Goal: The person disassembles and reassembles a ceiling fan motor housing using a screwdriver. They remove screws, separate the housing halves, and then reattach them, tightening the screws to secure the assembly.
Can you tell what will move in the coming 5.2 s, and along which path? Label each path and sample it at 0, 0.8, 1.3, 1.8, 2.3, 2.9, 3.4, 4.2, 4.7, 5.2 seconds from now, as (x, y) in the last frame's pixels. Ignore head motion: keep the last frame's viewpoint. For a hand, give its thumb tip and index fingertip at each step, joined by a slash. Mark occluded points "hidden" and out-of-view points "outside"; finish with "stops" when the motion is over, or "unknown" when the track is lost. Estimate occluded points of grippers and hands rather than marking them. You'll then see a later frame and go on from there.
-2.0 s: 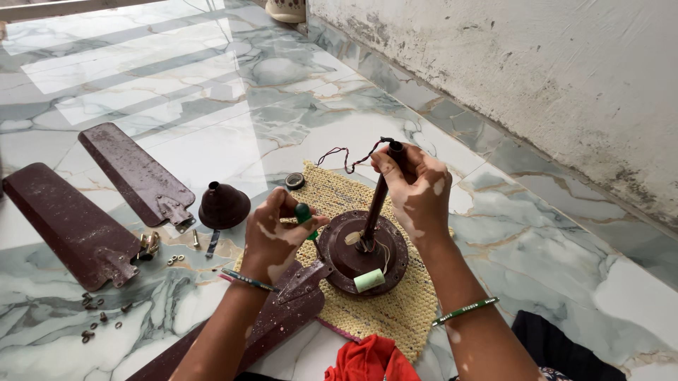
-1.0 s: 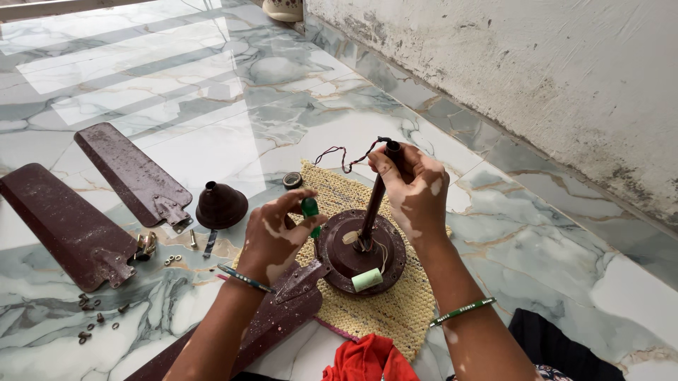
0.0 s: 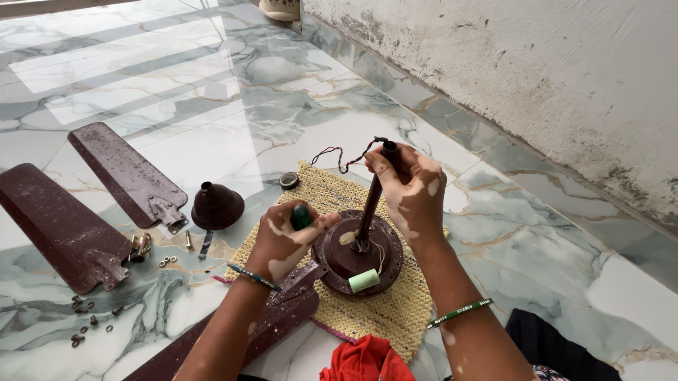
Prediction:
green-handled screwdriver: (303, 222) (301, 220) (306, 217) (301, 220) (306, 215) (300, 217) (304, 218) (305, 218) (289, 223) (214, 244)
left hand: (332, 221)/(324, 226) (324, 224)/(301, 210) (312, 215)/(303, 197) (321, 223)/(309, 204) (312, 218)/(311, 201) (310, 219)/(307, 202) (320, 219)/(304, 204) (316, 222)/(303, 206) (299, 222)/(284, 213) (203, 241)/(194, 232)

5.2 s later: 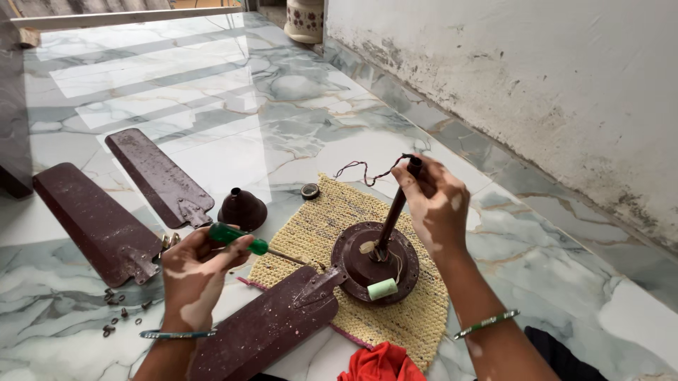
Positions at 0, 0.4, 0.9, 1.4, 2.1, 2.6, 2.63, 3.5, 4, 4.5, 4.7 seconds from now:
green-handled screwdriver: (254, 244) (225, 246) (224, 231) (223, 229) (212, 229) (188, 222) (178, 218) (6, 247) (8, 250) (123, 227) (186, 234)
small dark screw: (322, 267) (322, 267) (316, 254) hidden hidden (303, 241) (300, 239) (168, 275) (175, 288) stops
left hand: (245, 240)/(237, 232) (229, 243)/(221, 239) (221, 241)/(217, 243) (224, 245)/(220, 247) (226, 244)/(220, 245) (203, 235)/(196, 236) (191, 232)/(184, 234) (39, 259)/(35, 271) (45, 260)/(42, 271) (157, 231)/(152, 237) (207, 239)/(208, 244)
right hand: (398, 173)/(411, 160) (338, 229)/(338, 226) (320, 257)/(314, 254) (314, 267)/(318, 262) (311, 268)/(309, 262) (305, 241)/(306, 241) (301, 238)/(302, 238) (171, 275)/(174, 274) (182, 263)/(181, 261) (246, 255)/(245, 248) (283, 242)/(282, 237)

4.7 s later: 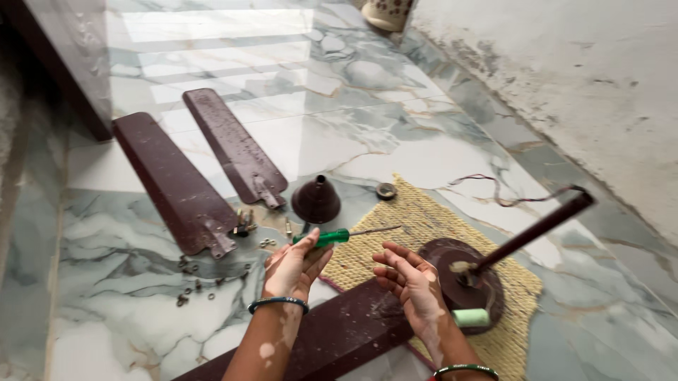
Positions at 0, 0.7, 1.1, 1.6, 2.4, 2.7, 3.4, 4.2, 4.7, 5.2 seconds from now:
green-handled screwdriver: (339, 236) (378, 269) (372, 214) stops
maroon fan blade: (314, 341) (314, 341) (314, 341) (284, 350) (250, 344) (249, 272) (290, 196) (278, 197) (275, 190) (342, 137)
left hand: (314, 232)/(311, 236) (363, 293)/(352, 281) (353, 283)/(343, 271) (336, 287)/(325, 271) (340, 265)/(335, 252) (340, 251)/(337, 235) (297, 221)/(257, 221) (292, 225)/(283, 219) (285, 214)/(279, 210) (312, 206)/(313, 196)
right hand: (392, 252)/(385, 245) (386, 254)/(381, 250) (411, 245)/(406, 240) (358, 380)/(342, 297) (336, 379)/(323, 297) (331, 336)/(335, 255) (333, 280)/(368, 210) (403, 225)/(398, 228) (409, 239)/(396, 239) (415, 192)/(408, 192)

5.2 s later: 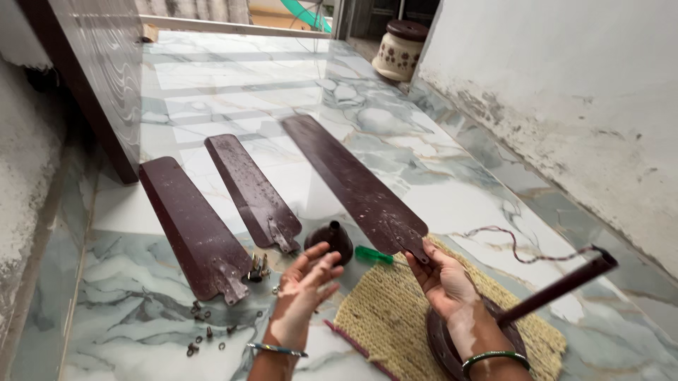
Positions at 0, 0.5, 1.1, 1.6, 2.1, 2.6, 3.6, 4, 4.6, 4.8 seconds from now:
green-handled screwdriver: (386, 258) (386, 258) (386, 258) (386, 258) (386, 258) (386, 258) (361, 291) (353, 294) (415, 318) (465, 363)
maroon fan motor with downrod: (482, 337) (482, 337) (482, 337) (482, 337) (482, 337) (482, 337) (480, 342) (484, 344) (509, 351) (509, 351)
yellow knitted mat: (445, 323) (445, 323) (445, 323) (445, 323) (445, 323) (428, 328) (437, 346) (446, 347) (459, 350) (459, 350)
left hand: (330, 260)/(330, 248) (342, 259)/(344, 252) (344, 259)/(345, 254) (347, 265)/(347, 256) (390, 380)/(403, 364) outside/(414, 366) (346, 319)/(361, 277) (358, 320)/(356, 317) (459, 380)/(458, 368) outside
right hand: (431, 244)/(423, 243) (403, 232)/(399, 233) (393, 227)/(387, 228) (397, 237)/(390, 230) outside/(434, 380) outside outside outside outside outside

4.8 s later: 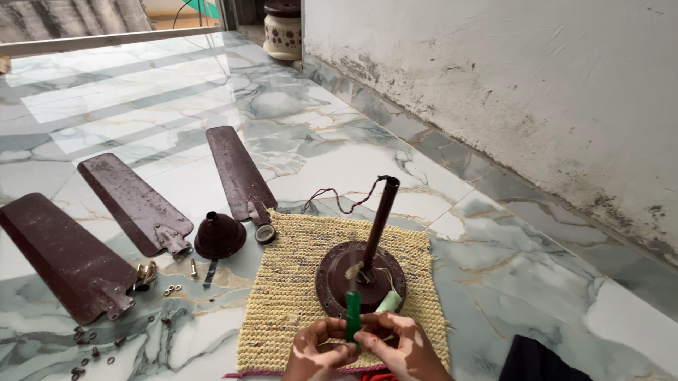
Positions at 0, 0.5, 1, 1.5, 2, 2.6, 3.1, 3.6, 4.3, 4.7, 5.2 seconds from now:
green-handled screwdriver: (353, 303) (392, 314) (411, 294) (406, 297) (403, 299) (399, 300) (398, 301) (397, 303) (413, 295) (431, 294) (447, 294)
left hand: (349, 343)/(350, 330) (369, 343)/(367, 329) (375, 255)/(368, 242) (366, 251)/(366, 238) (365, 263)/(362, 248) (352, 280)/(356, 275) (361, 279)/(355, 264) (355, 278)/(357, 253) (338, 288)/(343, 254) (321, 323)/(313, 283) (328, 345)/(323, 303)
right hand: (362, 336)/(357, 325) (396, 327)/(398, 322) (422, 301)/(420, 298) (424, 302)/(421, 301) (424, 305)/(424, 304) (422, 306)/(421, 302) (420, 307)/(421, 305) (420, 309)/(419, 305) (433, 299)/(431, 298) (450, 306)/(450, 303) (466, 297)/(461, 289)

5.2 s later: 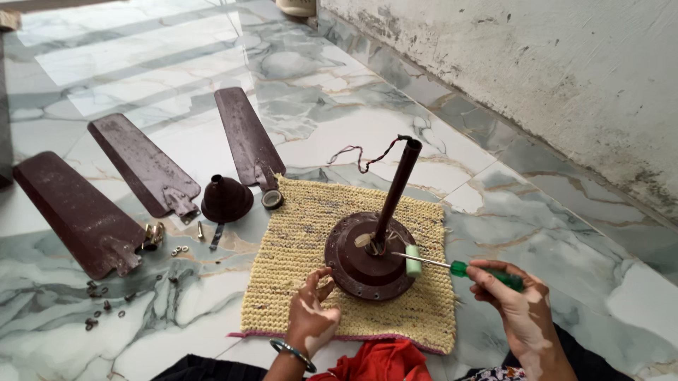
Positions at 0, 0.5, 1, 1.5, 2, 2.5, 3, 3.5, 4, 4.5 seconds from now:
green-handled screwdriver: (459, 269) (429, 278) (382, 268) (371, 263) (350, 260) (350, 262) (353, 261) (350, 257) stops
maroon fan motor with downrod: (371, 253) (365, 255) (365, 254) (359, 254) (355, 251) (357, 251) (359, 250) (360, 252) (346, 252) (348, 251)
left hand: (332, 312)/(329, 271) (323, 294)/(318, 246) (325, 294)/(327, 272) (325, 287)/(325, 269) (323, 289)/(323, 269) (323, 291)/(324, 269) (323, 291)/(323, 269) (322, 289)/(325, 269) (339, 273)/(343, 251) (347, 274)/(351, 250)
right hand: (479, 273)/(474, 265) (445, 270)/(443, 262) (389, 267)/(396, 256) (376, 251)/(389, 251) (346, 247)/(364, 245) (341, 254)/(370, 251) (338, 258)/(367, 250) (330, 260)/(351, 237) (330, 257)/(341, 220) (332, 263)/(338, 225)

